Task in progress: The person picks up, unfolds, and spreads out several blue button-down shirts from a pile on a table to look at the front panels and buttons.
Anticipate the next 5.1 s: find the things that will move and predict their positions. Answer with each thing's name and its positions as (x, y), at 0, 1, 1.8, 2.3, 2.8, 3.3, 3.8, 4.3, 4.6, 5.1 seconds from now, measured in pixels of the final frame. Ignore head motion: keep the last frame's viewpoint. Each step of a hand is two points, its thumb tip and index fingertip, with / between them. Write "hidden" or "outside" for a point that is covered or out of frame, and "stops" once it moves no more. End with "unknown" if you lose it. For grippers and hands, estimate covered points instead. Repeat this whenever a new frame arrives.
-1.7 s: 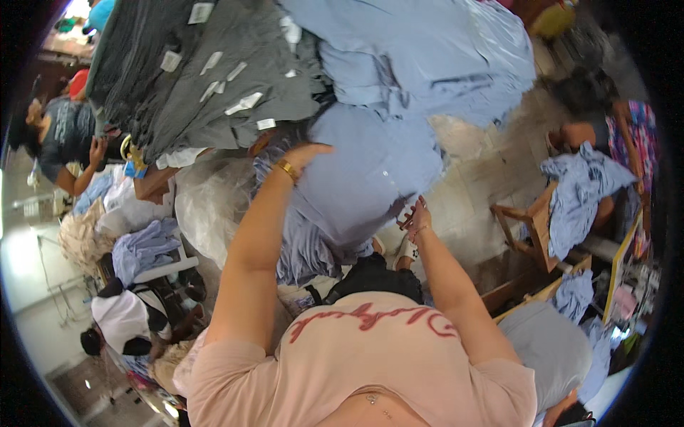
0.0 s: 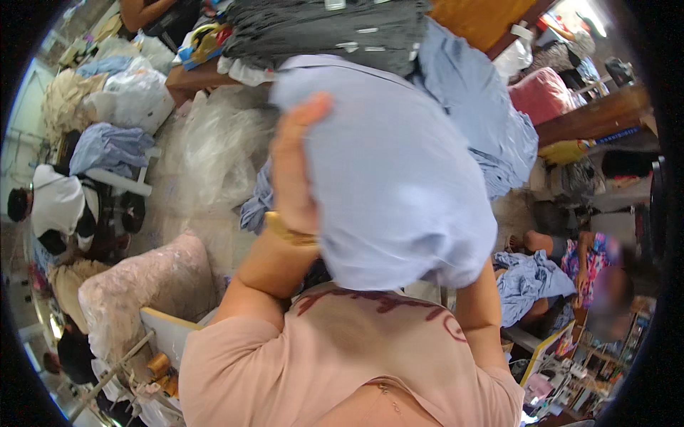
blue button-down shirt: (385, 171) (344, 145) (325, 178) (321, 174) (310, 120) (340, 134) (319, 178) (308, 196) (308, 196) (300, 194)
stack of blue shirts: (395, 203) (304, 184) (210, 163) stops
small metal thread snips: hidden (453, 279) (400, 218) (417, 219) (552, 154) (544, 74) (451, 201) (417, 227) (369, 220) (351, 222)
left hand: (297, 108)/(309, 97) (330, 199)/(326, 190) (244, 181)/(235, 180) (234, 156)/(237, 154) (87, 78)/(101, 64) (129, 36)/(142, 32) (189, 204)/(188, 210) (240, 235)/(236, 232) (321, 214)/(320, 205) (317, 230)/(314, 228)
right hand: (455, 183)/(449, 170) (460, 261)/(453, 259) (403, 199)/(402, 201) (423, 203)/(425, 211) (557, 120)/(553, 124) (542, 34)/(545, 44) (449, 180)/(453, 182) (416, 226)/(418, 219) (368, 226)/(370, 212) (351, 228)/(353, 217)

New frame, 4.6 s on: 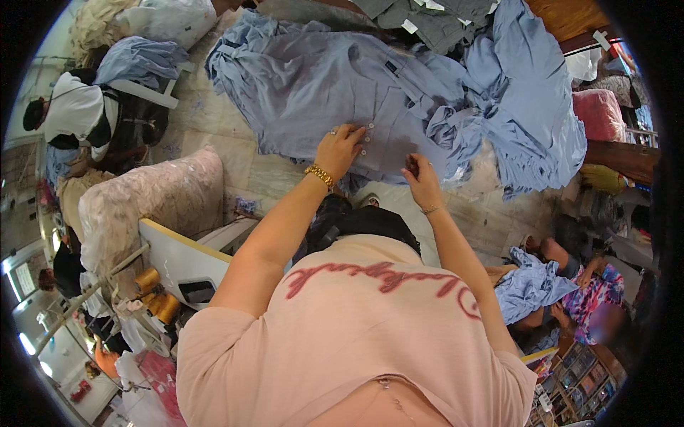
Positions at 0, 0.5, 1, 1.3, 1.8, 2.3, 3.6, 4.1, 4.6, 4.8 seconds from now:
blue button-down shirt: (351, 107) (347, 108) (343, 106) (341, 112) (343, 110) (339, 111) (338, 116) (344, 107) (347, 96) (345, 91)
small metal thread snips: (409, 165) (390, 160) (373, 145) (379, 167) (389, 171) (367, 158) (373, 177) (374, 184) (386, 143) (387, 144)
left hand: (360, 142)/(363, 132) (353, 157)/(349, 155) (359, 157)/(357, 154) (339, 191)/(338, 189) (367, 156)/(365, 152) (356, 157)/(352, 155) (353, 162)/(355, 168) (368, 137)/(371, 140) (368, 134)/(370, 135) (368, 132)/(371, 134)
right hand: (406, 170)/(412, 157) (389, 166)/(395, 156) (375, 150)/(381, 145) (381, 172)/(385, 161) (385, 180)/(390, 169) (370, 165)/(379, 161) (376, 180)/(375, 171) (375, 180)/(375, 176) (385, 140)/(382, 132) (388, 143)/(384, 133)

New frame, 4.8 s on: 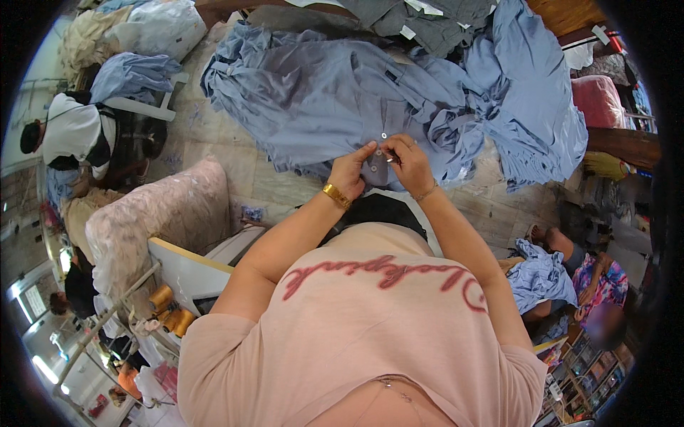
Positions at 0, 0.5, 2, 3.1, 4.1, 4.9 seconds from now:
small metal thread snips: (391, 156) (392, 161) (395, 139) (397, 145) (399, 145) (388, 149)

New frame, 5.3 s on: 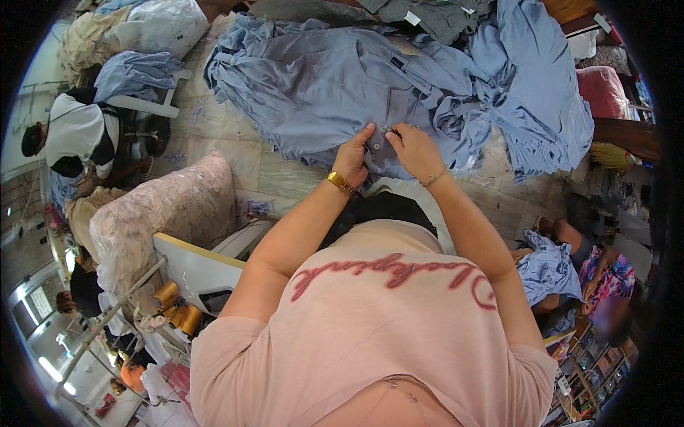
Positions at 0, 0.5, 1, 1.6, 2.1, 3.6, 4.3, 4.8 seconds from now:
blue button-down shirt: (347, 101) (347, 102) (346, 102) (351, 113) (350, 105) (354, 91) (357, 90) (353, 85)
small metal thread snips: (391, 130) (405, 124) (430, 116) (422, 170) (395, 150) (414, 116) (420, 105) (420, 97)
left hand: (371, 125)/(378, 129) (371, 124)/(379, 126) (370, 127)/(382, 130) (367, 166)/(364, 148) (374, 142)/(378, 141) (383, 124)/(388, 124) (392, 117)/(397, 120) (390, 108)/(398, 112)
right hand: (390, 135)/(396, 134) (398, 120)/(402, 116) (425, 98)/(419, 103) (421, 173)/(418, 168) (392, 150)/(386, 145) (398, 122)/(396, 117) (401, 116)/(405, 112) (402, 107)/(406, 104)

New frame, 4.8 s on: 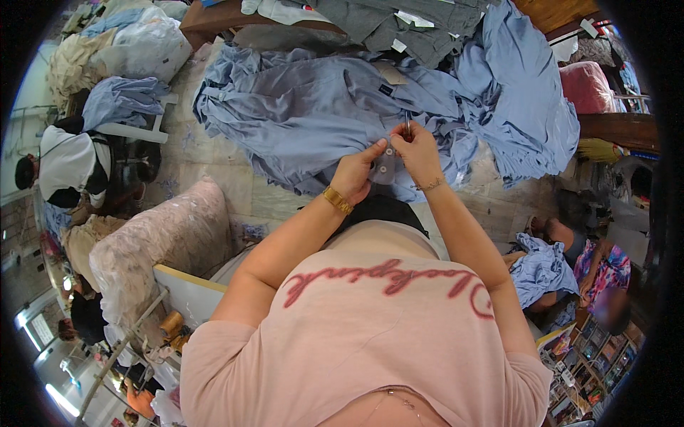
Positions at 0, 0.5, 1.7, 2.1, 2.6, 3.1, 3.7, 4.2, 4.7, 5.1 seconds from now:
small metal thread snips: (408, 128) (408, 148) (405, 154) (406, 156) (402, 158) (402, 159) (409, 152) (398, 147) (397, 146) (413, 141)
left hand: (379, 141)/(388, 144) (373, 140)/(383, 146) (368, 142)/(380, 149) (374, 148)/(378, 155) (379, 146)/(380, 154) (382, 147)/(380, 149) (378, 145)/(383, 149) (378, 145)/(384, 151) (379, 144)/(385, 149) (374, 141)/(386, 146)
right hand: (391, 140)/(395, 135) (396, 135)/(393, 138) (390, 154)/(387, 145) (393, 152)/(390, 145) (396, 156)/(397, 149) (396, 153)/(398, 148) (405, 156)/(414, 151) (397, 154)/(407, 148) (398, 152)/(407, 149) (396, 141)/(409, 137)

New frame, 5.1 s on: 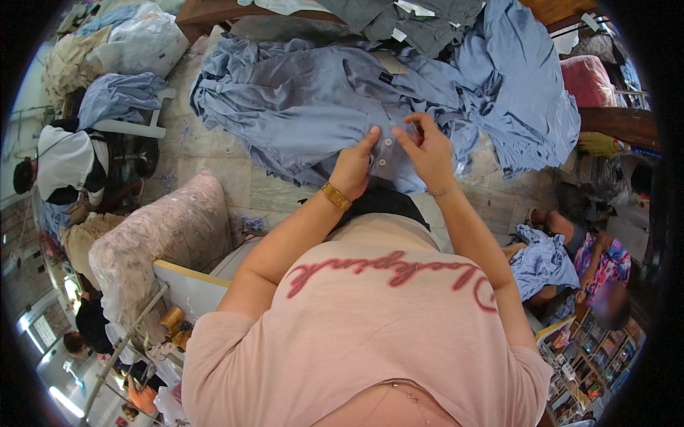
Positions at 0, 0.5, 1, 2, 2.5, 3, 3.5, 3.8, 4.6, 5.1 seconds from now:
blue button-down shirt: (344, 112) (348, 121) (346, 123) (350, 122) (350, 127) (344, 131) (345, 126) (352, 129) (334, 124) (330, 122)
small metal thread snips: (415, 130) (412, 121) (414, 129) (412, 160) (444, 176) (441, 185) (438, 184) (454, 198) (440, 189) (478, 182)
left hand: (375, 130)/(386, 135) (376, 167)/(382, 152) (366, 167)/(369, 165) (375, 163)/(381, 160) (350, 178)/(353, 174) (270, 157)/(256, 150) (260, 157)/(253, 157) (258, 144)/(255, 146) (265, 157)/(258, 153) (291, 163)/(284, 160)
right hand: (397, 131)/(410, 126) (391, 126)/(398, 130) (392, 132)/(398, 136) (396, 162)/(401, 156) (440, 170)/(438, 168) (433, 180)/(434, 179) (432, 179)/(435, 177) (444, 189)/(446, 189) (437, 181)/(439, 180) (475, 173)/(473, 177)

